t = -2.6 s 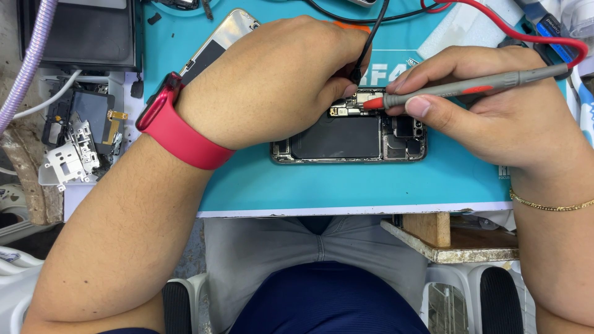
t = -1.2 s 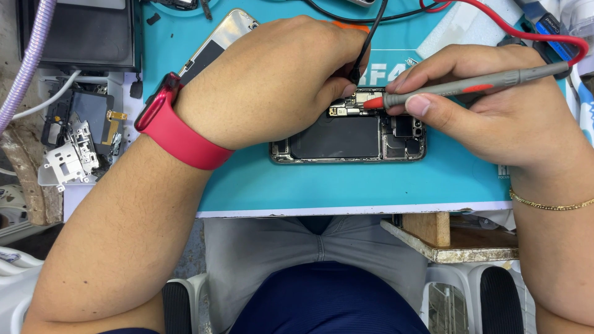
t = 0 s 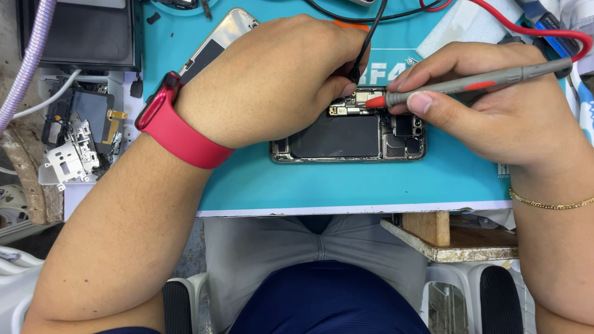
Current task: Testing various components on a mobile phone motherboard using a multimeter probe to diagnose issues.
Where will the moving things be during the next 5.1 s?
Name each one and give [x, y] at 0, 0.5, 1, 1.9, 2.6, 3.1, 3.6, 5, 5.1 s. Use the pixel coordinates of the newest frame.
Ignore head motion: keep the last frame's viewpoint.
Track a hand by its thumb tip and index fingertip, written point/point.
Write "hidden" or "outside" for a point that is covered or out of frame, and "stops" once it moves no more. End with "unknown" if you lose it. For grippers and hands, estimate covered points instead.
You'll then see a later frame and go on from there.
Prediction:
grey and red multimeter probe: [470, 83] [470, 81] [477, 79] [476, 79] [478, 79] [477, 80] [476, 85] [458, 95] [458, 94]

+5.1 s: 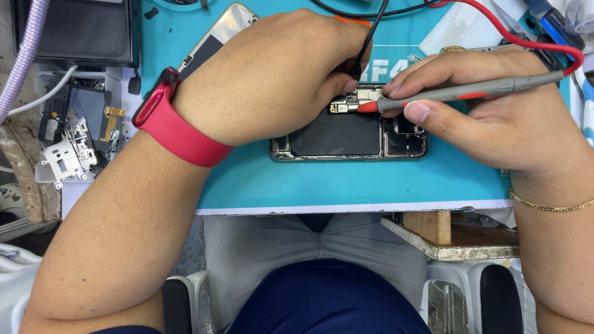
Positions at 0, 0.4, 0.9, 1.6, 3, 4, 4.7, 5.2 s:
grey and red multimeter probe: [461, 92] [456, 95] [450, 98] [447, 101] [443, 103] [446, 103] [440, 105] [436, 107]
right hand: [406, 105]/[400, 95] [403, 113]/[397, 99] [400, 114]/[392, 100] [398, 115]/[390, 101] [392, 121]/[385, 104] [394, 118]/[390, 105] [393, 121]/[382, 103] [389, 119]/[379, 103]

